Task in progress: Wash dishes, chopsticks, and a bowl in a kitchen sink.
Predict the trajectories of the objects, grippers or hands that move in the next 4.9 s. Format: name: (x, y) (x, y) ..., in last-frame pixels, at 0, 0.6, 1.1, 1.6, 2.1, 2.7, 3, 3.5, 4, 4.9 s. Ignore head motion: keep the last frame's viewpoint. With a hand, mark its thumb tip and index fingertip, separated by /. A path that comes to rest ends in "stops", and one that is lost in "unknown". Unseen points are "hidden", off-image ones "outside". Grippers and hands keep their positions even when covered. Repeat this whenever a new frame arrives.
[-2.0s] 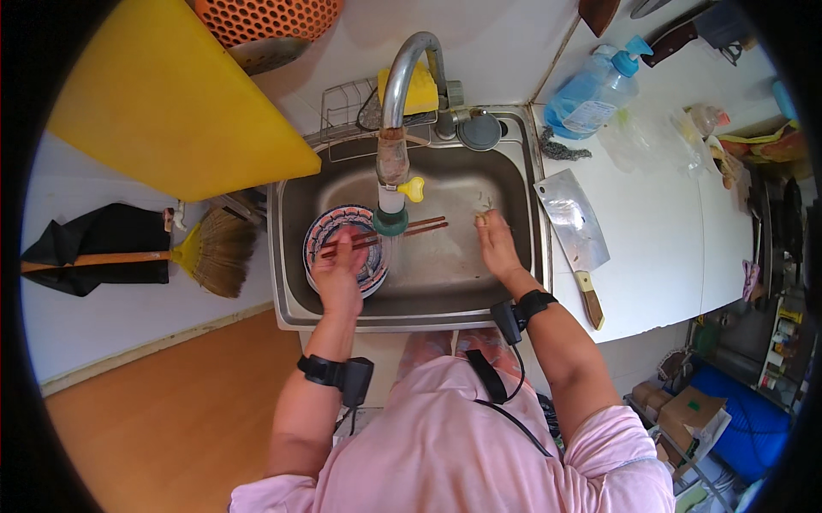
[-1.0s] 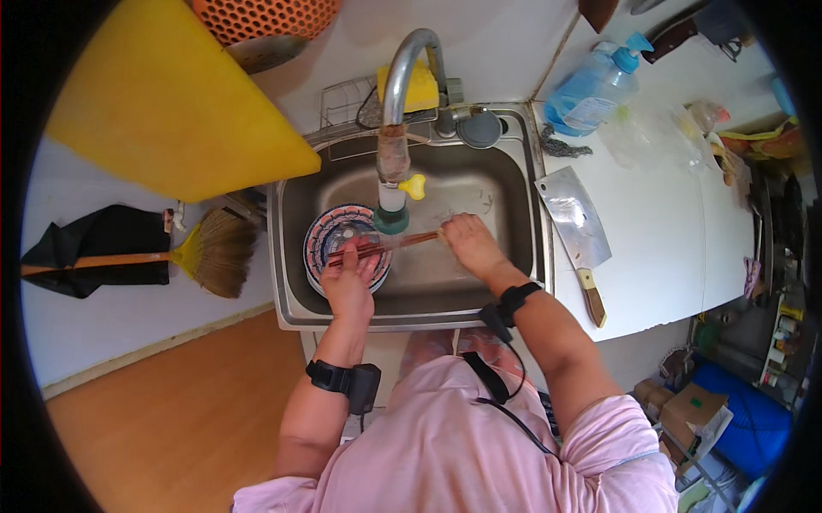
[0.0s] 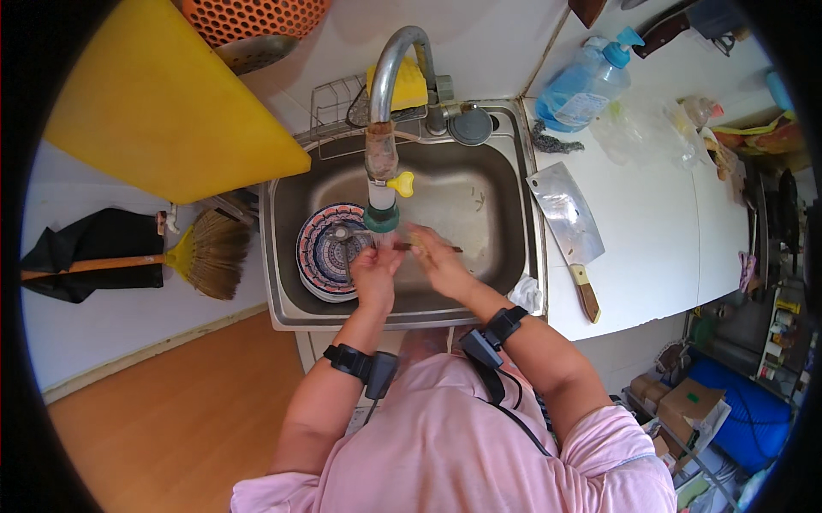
pair of reddish-brown wooden chopsticks: (406, 246) (405, 239) (401, 247) (389, 242) (402, 250) (391, 246) (402, 248) (387, 246) (414, 240) (447, 225)
tan loofah scrubber: (416, 240) (425, 235) (404, 238) (430, 235) (424, 258) (410, 234) (394, 240) (440, 241) (394, 246) (445, 242)
left hand: (384, 245)/(390, 237) (374, 245)/(379, 241) (369, 251)/(373, 248) (348, 248)/(353, 243) (380, 245)/(381, 238) (385, 246)/(384, 240) (375, 245)/(376, 239) (354, 245)/(356, 239) (372, 242)/(374, 238) (420, 270)/(410, 247)
right hand: (415, 254)/(407, 232) (415, 236)/(412, 224) (403, 236)/(402, 235) (434, 242)/(430, 233) (417, 263)/(415, 256) (404, 243)/(404, 217) (392, 247)/(395, 229) (437, 239)/(438, 233) (395, 251)/(397, 235) (449, 223)/(446, 220)

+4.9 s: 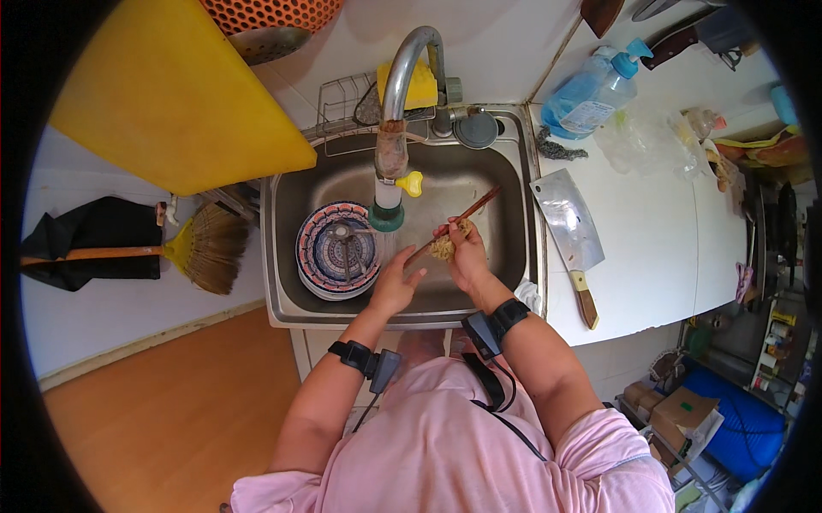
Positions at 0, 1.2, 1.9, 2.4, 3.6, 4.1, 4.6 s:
pair of reddish-brown wooden chopsticks: (450, 227) (397, 261) (402, 259) (408, 259) (420, 242) (416, 273) (408, 256)
tan loofah scrubber: (447, 244) (434, 224) (415, 243) (424, 251) (411, 256) (452, 216) (436, 260)
left hand: (421, 271)/(412, 248) (358, 289)/(360, 306) (383, 283)/(383, 292) (379, 287)/(383, 304) (395, 280)/(390, 302) (381, 303)/(369, 328) (393, 293)/(396, 301)
right hand: (452, 225)/(449, 221) (446, 212)/(431, 216) (421, 228)/(416, 232) (435, 234)/(417, 239) (420, 233)/(402, 244) (461, 203)/(449, 207) (451, 237)/(435, 242)

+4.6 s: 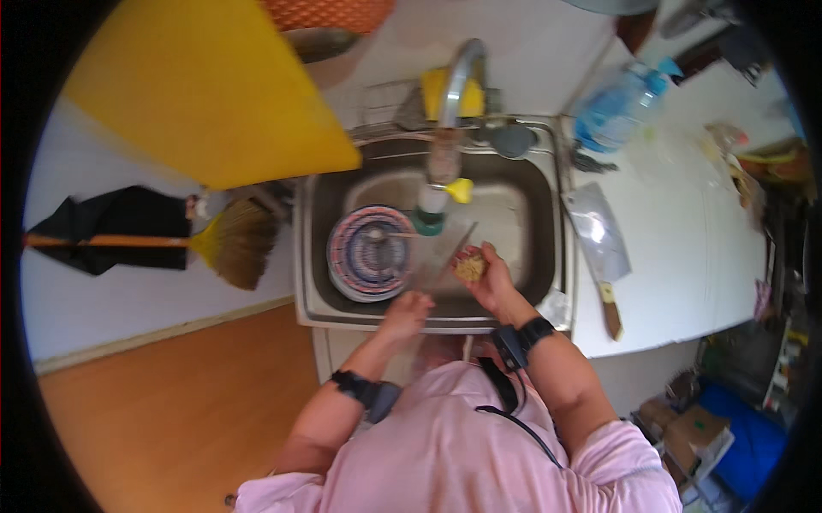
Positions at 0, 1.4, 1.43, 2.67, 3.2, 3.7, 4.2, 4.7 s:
pair of reddish-brown wooden chopsticks: (443, 262) (442, 253) (442, 252) (442, 258) (425, 260) (462, 240) (445, 245) (405, 248)
tan loofah scrubber: (469, 267) (416, 259) (418, 256) (458, 243) (466, 231) (523, 248) (506, 266) (498, 246)
left hand: (427, 296)/(428, 304) (417, 281)/(415, 276) (415, 279)/(413, 276) (418, 293)/(414, 291) (387, 286)/(391, 292) (417, 235)/(421, 230) (402, 238)/(407, 235) (427, 243)/(433, 236)
right hand: (485, 245)/(469, 250) (421, 263)/(421, 251) (421, 262)/(421, 250) (462, 224)/(453, 230) (475, 204)/(470, 214) (538, 235)/(529, 236) (510, 245)/(504, 245) (483, 241)/(488, 233)

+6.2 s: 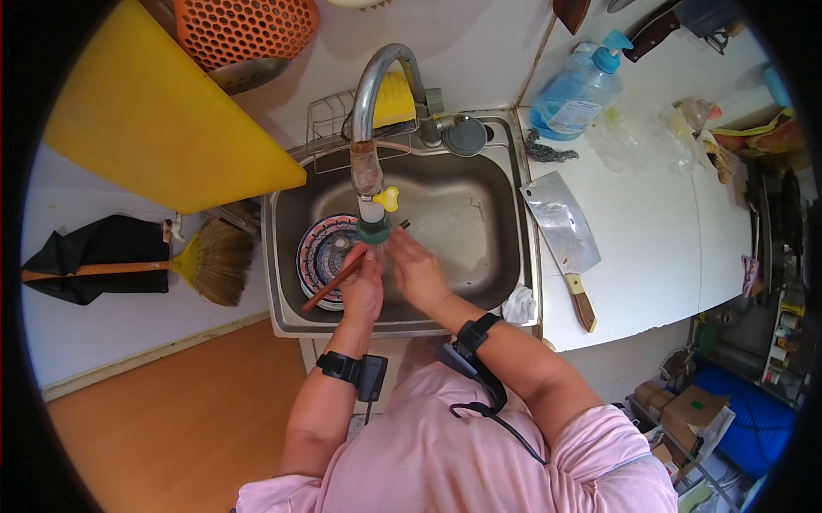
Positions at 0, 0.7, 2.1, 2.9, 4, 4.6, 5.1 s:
tan loofah scrubber: hidden (421, 232) (435, 251) hidden hidden (438, 226) (451, 231)
right hand: (403, 262)/(388, 239) (424, 244)/(419, 231) (440, 238)/(428, 230) (409, 262)/(396, 241) (420, 261)/(409, 241) (445, 250)/(439, 227) (455, 247)/(449, 229)

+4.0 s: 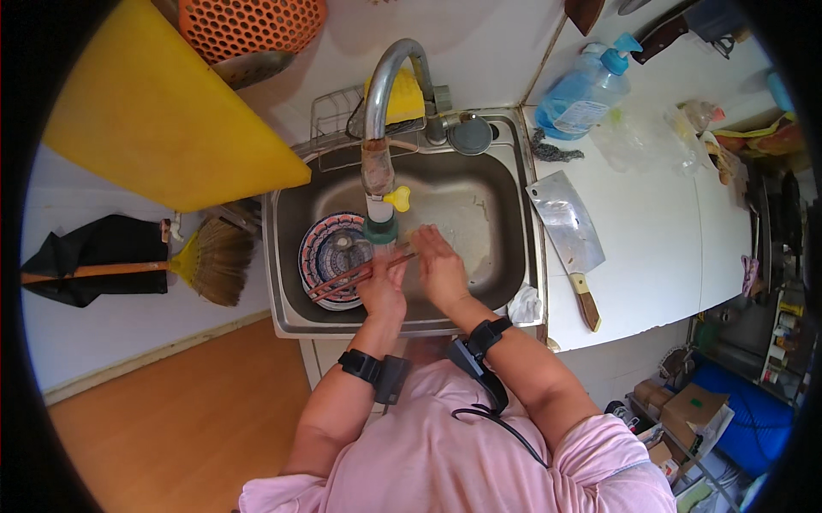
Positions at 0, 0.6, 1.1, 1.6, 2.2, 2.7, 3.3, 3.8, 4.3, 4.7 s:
pair of reddish-brown wooden chopsticks: (363, 271) (361, 274) (356, 269) (378, 261) (410, 276) (382, 293) (435, 271) (435, 277) (428, 266) (402, 243)
tan loofah scrubber: hidden (440, 225) (452, 230) (463, 248) (458, 261) (402, 255) (335, 248) stops
left hand: (378, 254)/(380, 249) (360, 258)/(363, 252) (359, 254)/(362, 245) (388, 252)/(393, 248) (406, 273)/(411, 259) (351, 286)/(355, 269) (413, 262)/(417, 251) (393, 220)/(389, 226) (394, 240)/(392, 239) (380, 227)/(383, 220)
right hand: (422, 261)/(412, 240) (447, 249)/(441, 226) (457, 246)/(450, 228) (461, 247)/(459, 240) (460, 252)/(456, 246) (398, 270)/(390, 275) (447, 287)/(441, 296) (460, 309)/(455, 314) (450, 284)/(449, 292) (426, 250)/(421, 246)

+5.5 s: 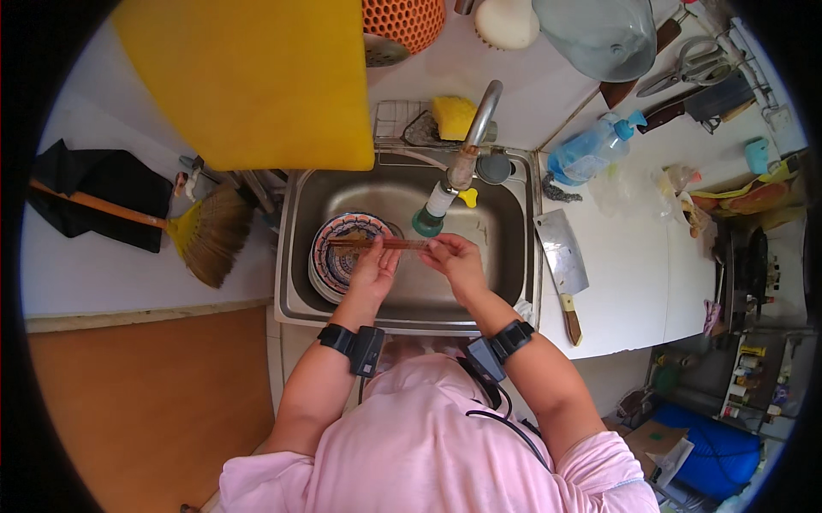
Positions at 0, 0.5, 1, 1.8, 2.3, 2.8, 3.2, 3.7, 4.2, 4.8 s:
pair of reddish-brown wooden chopsticks: (383, 244) (426, 240) (467, 260) (462, 260) (462, 259) (421, 241) (405, 249) (485, 267) (449, 276) (448, 265)
left hand: (376, 239)/(380, 236) (440, 240)/(447, 237) (411, 225)/(417, 223) (410, 222)/(416, 218) (404, 227)/(411, 218) (420, 232)/(425, 223) (412, 240)/(422, 237) (495, 282)/(499, 292) (446, 290)/(448, 295) (442, 264)/(438, 272)
right hand: (432, 244)/(427, 240) (473, 260)/(470, 254) (508, 285)/(505, 276) (508, 283)/(505, 278) (510, 279)/(510, 272) (457, 255)/(456, 249) (459, 250)/(455, 242) (474, 320)/(480, 301) (471, 296)/(477, 294) (488, 314)/(492, 310)

